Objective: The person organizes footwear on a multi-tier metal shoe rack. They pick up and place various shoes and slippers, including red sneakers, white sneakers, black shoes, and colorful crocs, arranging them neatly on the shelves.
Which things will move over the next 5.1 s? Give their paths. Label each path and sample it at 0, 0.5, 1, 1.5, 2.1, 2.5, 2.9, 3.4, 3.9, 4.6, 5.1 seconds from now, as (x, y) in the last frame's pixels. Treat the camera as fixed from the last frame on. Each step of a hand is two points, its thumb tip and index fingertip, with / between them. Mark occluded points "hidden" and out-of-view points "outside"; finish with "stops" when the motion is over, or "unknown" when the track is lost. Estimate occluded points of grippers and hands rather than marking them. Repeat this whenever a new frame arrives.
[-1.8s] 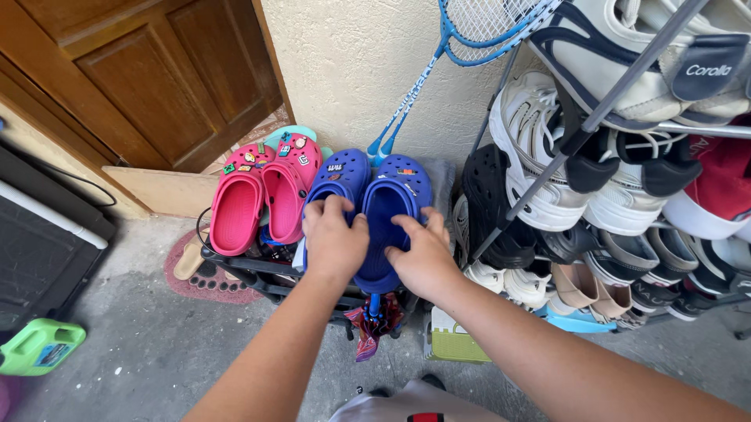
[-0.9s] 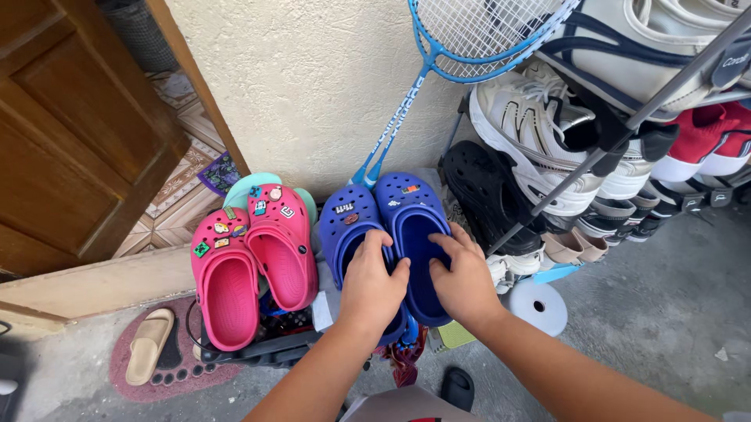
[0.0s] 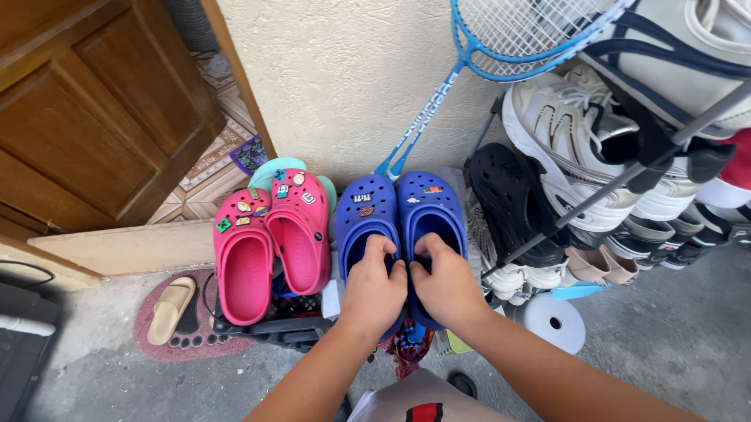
blue croc (right foot): (432, 232) (382, 235) stops
pink croc (left foot): (244, 256) (237, 229) (250, 238) (255, 270) (253, 270) (254, 276) (233, 302) (265, 215) (234, 230) (219, 275) (244, 287)
pink croc (right foot): (299, 231) (297, 220) (308, 216) (307, 256) (315, 252) (311, 253) (298, 258) (346, 207) (314, 220) (289, 254) (307, 219)
pair of mint green flip-flops: (284, 172) (284, 172) (284, 172) (284, 172) (284, 172) (284, 172) (284, 172) (261, 215) (258, 261) (219, 110) (212, 179)
left hand: (397, 262)/(388, 251) (278, 255)/(269, 246) (237, 250)/(233, 238) (239, 283)/(220, 262) (234, 278)/(226, 253) (199, 268)/(201, 257) (220, 192)/(223, 186) (312, 226)/(311, 200) (274, 198)/(272, 192) (150, 83)/(150, 64) (146, 166)/(146, 143)
right hand: (413, 263)/(419, 250) (307, 254)/(309, 231) (301, 243)/(316, 211) (300, 282)/(310, 254) (265, 274)/(306, 260) (274, 265)/(293, 264) (267, 285)/(259, 266) (302, 204)/(301, 193) (273, 218)/(272, 206) (251, 251)/(268, 251) (270, 219)/(287, 223)

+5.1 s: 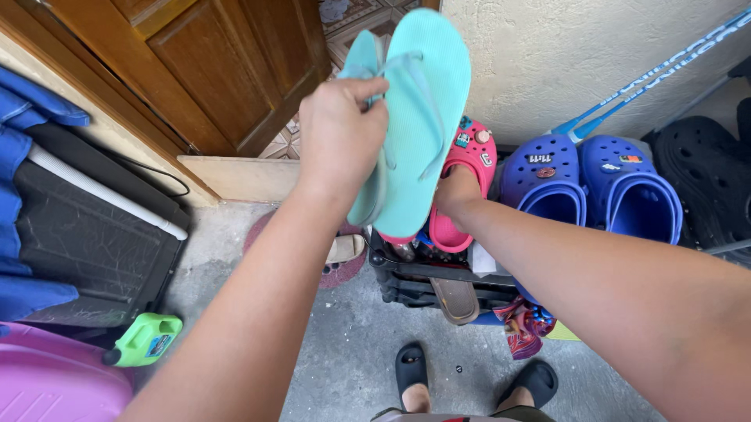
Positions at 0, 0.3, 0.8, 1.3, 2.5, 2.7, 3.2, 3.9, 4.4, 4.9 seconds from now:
pink croc (left foot): (397, 238) (431, 137) (466, 100) (430, 117) (403, 125) stops
pink croc (right foot): (464, 182) (475, 142) (511, 124) (495, 115) (467, 133) stops
pair of mint green flip-flops: (408, 127) (370, 156) (422, 192) (442, 249) (428, 236) (432, 236) (425, 238) (396, 212) (415, 238) (421, 251)
left hand: (381, 104)/(382, 81) (340, 145)/(338, 123) (390, 183)/(391, 160) (418, 236)/(420, 222) (434, 242)/(431, 215) (428, 246)/(427, 218) (433, 247)/(428, 218) (393, 194)/(396, 190) (402, 220)/(401, 207) (427, 251)/(424, 234)
right hand: (423, 176)/(434, 183) (437, 142)/(455, 147) (467, 137)/(485, 137) (453, 126)/(469, 122) (464, 163)/(464, 143) (476, 170)/(473, 144) (501, 287)/(497, 258) (479, 244)/(483, 216) (462, 300)/(455, 277) (437, 281)/(437, 258)

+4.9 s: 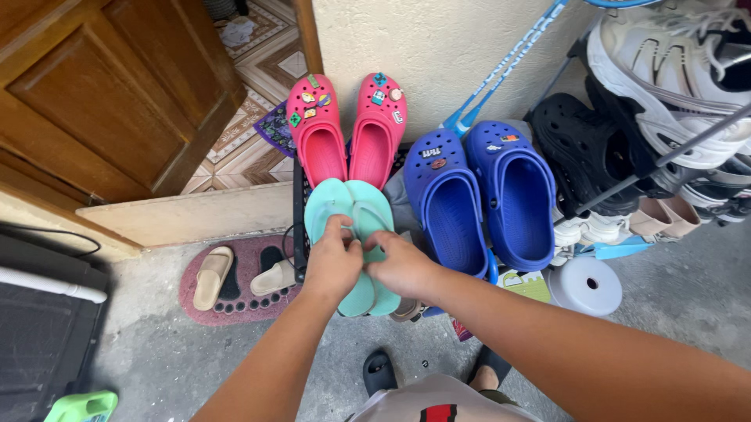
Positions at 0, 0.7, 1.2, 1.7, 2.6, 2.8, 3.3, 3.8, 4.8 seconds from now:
blue croc (left foot): (446, 209) (446, 209) (461, 207) (478, 207) (455, 209) (471, 212) stops
blue croc (right foot): (513, 195) (513, 195) (518, 197) (535, 195) (518, 196) (541, 204) stops
brown sandal: (406, 309) (406, 309) (406, 309) (406, 309) (406, 309) (406, 309) (406, 309) (406, 309) (407, 279)
left hand: (355, 241)/(352, 227) (373, 233)/(361, 214) (441, 235)/(415, 204) (442, 238)/(414, 198) (434, 236)/(403, 200) (423, 242)/(397, 213) (428, 316)/(411, 292) (444, 368)/(432, 347) (408, 324)/(398, 308)
right hand: (368, 268)/(367, 248) (410, 241)/(406, 216) (531, 218)/(536, 199) (541, 214)/(544, 189) (529, 208)/(533, 182) (540, 206)/(548, 194) (548, 274)/(541, 264) (505, 342)/(493, 326) (419, 301)/(416, 300)

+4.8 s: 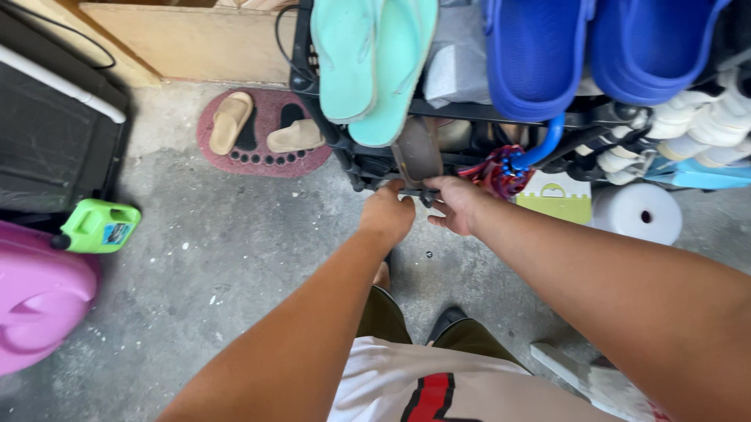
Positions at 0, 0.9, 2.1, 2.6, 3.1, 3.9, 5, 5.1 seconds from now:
blue croc (left foot): (535, 41) (535, 41) (485, 12) (489, 12) (501, 40) stops
blue croc (right foot): (652, 33) (652, 33) (581, 3) (581, 13) (586, 32) stops
brown sandal: (418, 155) (400, 155) hidden hidden (415, 168) stops
left hand: (406, 199)/(400, 182) (408, 181)/(405, 169) (510, 122)/(514, 84) (499, 125)/(507, 107) (608, 159)/(620, 124) outside outside outside
right hand: (426, 180)/(424, 181) (426, 176)/(419, 170) (551, 106)/(564, 78) (550, 117)/(564, 93) (634, 165)/(646, 114) outside outside outside

